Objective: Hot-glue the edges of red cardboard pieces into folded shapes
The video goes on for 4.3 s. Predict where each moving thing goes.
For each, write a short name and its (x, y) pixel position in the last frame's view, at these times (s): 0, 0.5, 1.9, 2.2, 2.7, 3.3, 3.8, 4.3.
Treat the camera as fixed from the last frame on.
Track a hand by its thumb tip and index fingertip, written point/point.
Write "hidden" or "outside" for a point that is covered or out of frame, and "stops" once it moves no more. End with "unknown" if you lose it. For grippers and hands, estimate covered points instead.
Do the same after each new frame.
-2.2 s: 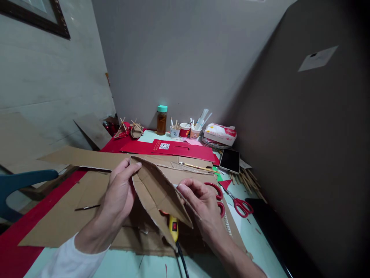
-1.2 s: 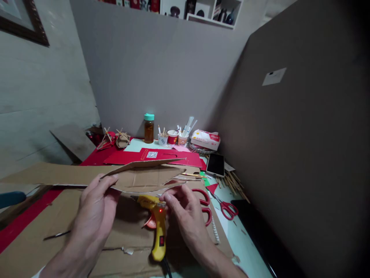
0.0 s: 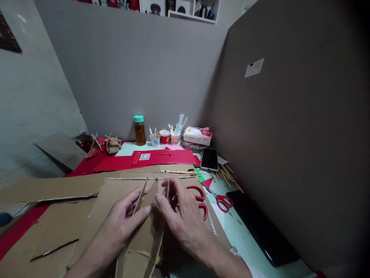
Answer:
folded red and brown cardboard boat shape: (145, 230) (149, 235) (152, 241) (137, 235) (137, 232) (141, 234) (137, 233) (136, 232)
left hand: (156, 204)/(156, 190) (158, 211)/(157, 203) (158, 207)/(157, 204) (144, 196)/(141, 190) (145, 199)/(149, 197) (146, 199)/(147, 183) (145, 198)/(146, 208) (145, 203)/(145, 204)
right hand: (158, 194)/(161, 192) (176, 175)/(173, 181) (162, 188)/(163, 176) (157, 201)/(157, 209) (154, 211)/(150, 221) (154, 210)/(153, 224) (151, 220)/(143, 223) (147, 225)/(146, 237)

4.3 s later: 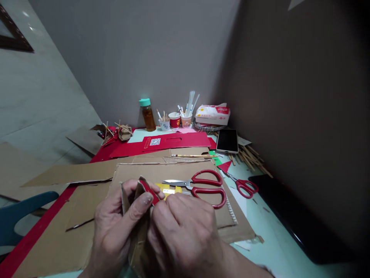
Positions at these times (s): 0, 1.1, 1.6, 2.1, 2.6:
folded red and brown cardboard boat shape: (142, 220) (138, 216) (141, 218) (136, 215) (137, 214)
left hand: (150, 190)/(151, 191) (121, 185)/(126, 174) (127, 183)/(131, 178) (122, 166)/(121, 167) (125, 168)/(123, 166)
right hand: (153, 214)/(154, 225) (162, 208)/(154, 182) (159, 212)/(151, 182) (139, 225)/(142, 191) (141, 225)/(143, 186)

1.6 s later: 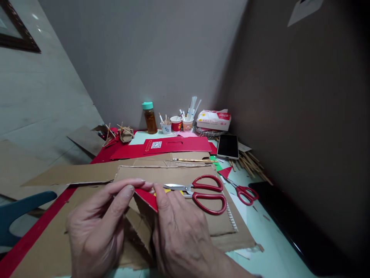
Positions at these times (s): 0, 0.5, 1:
left hand: (131, 187)/(134, 182) (126, 170)/(125, 171) (129, 172)/(127, 170)
right hand: (160, 216)/(154, 186) (141, 229)/(144, 195) (143, 230)/(146, 191)

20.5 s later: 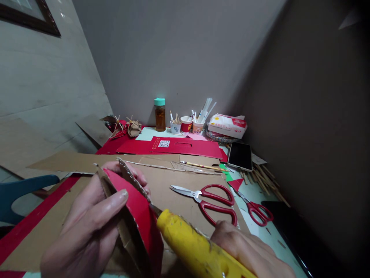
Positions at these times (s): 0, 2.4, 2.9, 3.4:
folded red and brown cardboard boat shape: (134, 220) (149, 227) (145, 220) hidden
left hand: (119, 191)/(125, 178) (144, 206)/(149, 196) (135, 202)/(142, 189) unknown

